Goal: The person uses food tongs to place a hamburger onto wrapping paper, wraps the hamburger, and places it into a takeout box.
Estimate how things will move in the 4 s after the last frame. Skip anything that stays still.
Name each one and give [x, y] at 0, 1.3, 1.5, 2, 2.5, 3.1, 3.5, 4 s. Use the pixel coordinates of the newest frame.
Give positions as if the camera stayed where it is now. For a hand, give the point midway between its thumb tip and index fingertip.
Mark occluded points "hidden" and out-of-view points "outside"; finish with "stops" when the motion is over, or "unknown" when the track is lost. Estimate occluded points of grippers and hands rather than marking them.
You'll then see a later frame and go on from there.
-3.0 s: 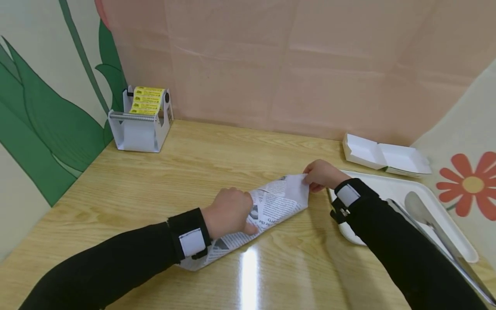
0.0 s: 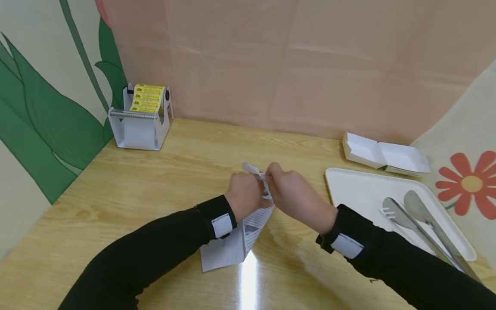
hamburger in newsprint wrapping paper: [250, 214] [250, 213] [250, 214] [254, 216] [260, 220] stops
left hand: [276, 198] [267, 201] [267, 202] [269, 203] [263, 194] [264, 175] [255, 182] [253, 191]
right hand: [280, 180] [273, 199] [272, 200] [274, 213] [278, 218] stops

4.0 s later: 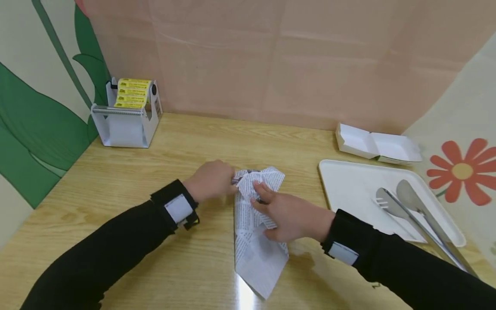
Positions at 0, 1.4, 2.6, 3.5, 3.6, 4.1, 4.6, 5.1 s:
left hand: [246, 188] [249, 171] [266, 178] [268, 186] stops

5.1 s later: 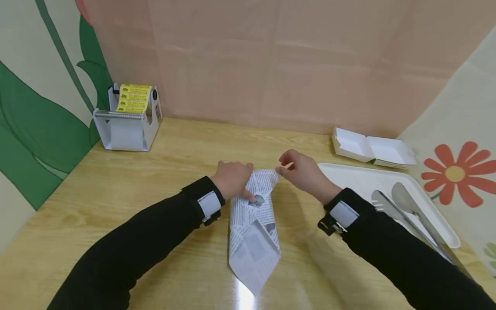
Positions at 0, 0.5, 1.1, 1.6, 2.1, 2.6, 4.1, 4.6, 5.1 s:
hamburger in newsprint wrapping paper: [253, 214] [252, 215] [252, 213] [251, 213] [251, 211] [252, 212] [259, 196] [257, 196] [253, 196]
right hand: [289, 170] [282, 264] [275, 263] [280, 266] [285, 257] [273, 253] [278, 171] [270, 164] [265, 171]

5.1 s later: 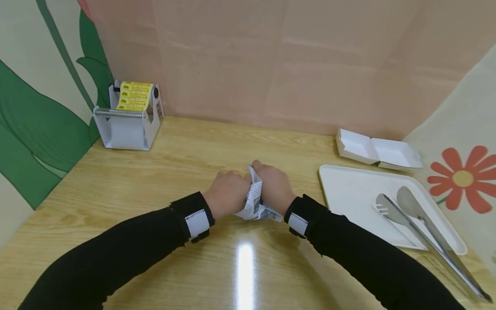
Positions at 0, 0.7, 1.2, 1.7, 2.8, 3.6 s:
left hand: [259, 191] [257, 193] [252, 213] [241, 212] [239, 207] [253, 198]

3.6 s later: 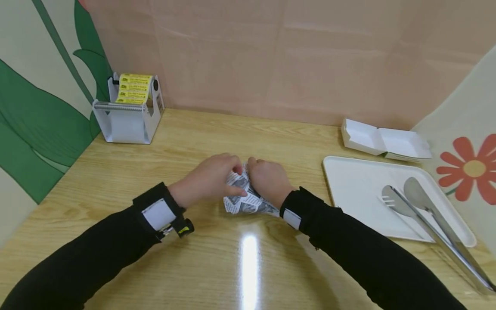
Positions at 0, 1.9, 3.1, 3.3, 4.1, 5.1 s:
left hand: [254, 192] [265, 197] [262, 186] [256, 180] [267, 185] [273, 195]

